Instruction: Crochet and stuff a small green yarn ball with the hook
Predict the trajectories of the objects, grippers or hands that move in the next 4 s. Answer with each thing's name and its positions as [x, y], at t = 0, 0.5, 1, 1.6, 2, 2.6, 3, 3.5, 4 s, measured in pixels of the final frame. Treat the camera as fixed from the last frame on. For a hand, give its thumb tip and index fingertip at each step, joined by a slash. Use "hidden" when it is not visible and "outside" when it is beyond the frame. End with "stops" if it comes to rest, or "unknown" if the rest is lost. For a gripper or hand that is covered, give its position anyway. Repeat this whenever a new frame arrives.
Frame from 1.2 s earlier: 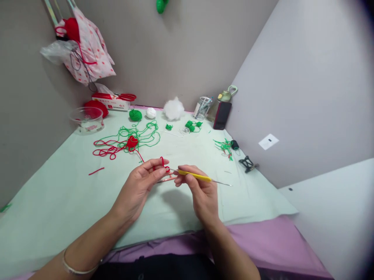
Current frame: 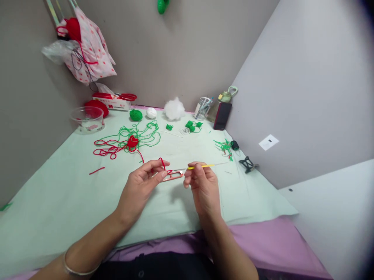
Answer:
yellow-handled crochet hook: [199, 166] [199, 170] [190, 176] [209, 179] [207, 179] [212, 181] [212, 195] [202, 208] [211, 178]
red yarn strand: [164, 166] [165, 168] [159, 165] [161, 168] [163, 169] [165, 173] [163, 172] [169, 178] [174, 185]
left hand: [169, 169]/[168, 164] [170, 170]/[170, 167] [164, 166]/[164, 161] [166, 171]/[166, 157] [168, 174]/[169, 161] [171, 176]/[171, 169] [169, 175]/[167, 166] [175, 183]/[176, 170] [177, 190]/[178, 184]
right hand: [196, 163]/[189, 166] [196, 166]/[188, 170] [187, 175]/[187, 155] [206, 178]/[199, 174] [213, 175]/[196, 171] [199, 177]/[195, 173] [191, 187]/[184, 190] [182, 193]/[173, 186] [194, 182]/[184, 189]

